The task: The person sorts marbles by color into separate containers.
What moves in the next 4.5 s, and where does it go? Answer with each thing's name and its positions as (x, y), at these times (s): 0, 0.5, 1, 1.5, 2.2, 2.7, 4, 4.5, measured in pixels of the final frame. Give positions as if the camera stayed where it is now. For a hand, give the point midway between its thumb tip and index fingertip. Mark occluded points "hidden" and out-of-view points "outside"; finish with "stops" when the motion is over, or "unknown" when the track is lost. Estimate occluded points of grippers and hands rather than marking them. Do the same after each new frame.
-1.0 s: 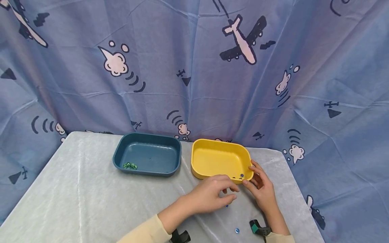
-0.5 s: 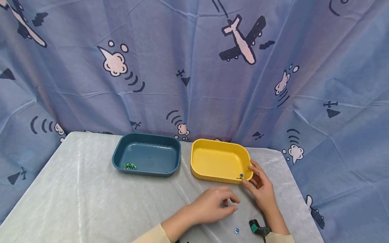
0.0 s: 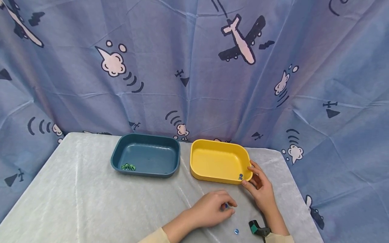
blue glass marble: (227, 206) (226, 205) (225, 206) (225, 207) (226, 207) (226, 207) (227, 195) (223, 183)
left hand: (242, 208) (238, 209) (235, 208) (234, 209) (234, 209) (235, 209) (235, 195) (231, 184)

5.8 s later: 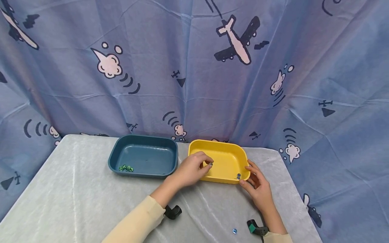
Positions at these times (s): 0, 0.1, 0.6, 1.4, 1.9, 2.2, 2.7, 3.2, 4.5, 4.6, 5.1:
blue glass marble: (211, 164) (211, 163) hidden hidden hidden (232, 178) (232, 178) hidden hidden hidden hidden
left hand: (218, 164) (218, 163) (217, 162) (218, 164) (223, 171) (229, 181) (241, 203) (246, 222) (243, 232) stops

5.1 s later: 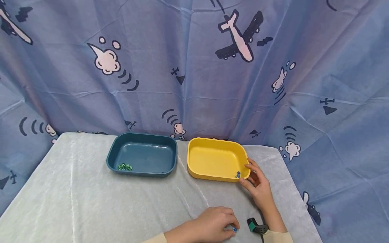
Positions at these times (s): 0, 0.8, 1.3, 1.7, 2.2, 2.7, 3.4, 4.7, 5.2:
blue glass marble: (235, 229) (234, 230) (235, 229) (236, 227) (235, 212) (232, 192) (226, 170) hidden (223, 174)
left hand: (243, 232) (243, 232) (244, 232) (245, 229) (243, 213) (241, 194) (234, 171) (227, 161) (223, 159)

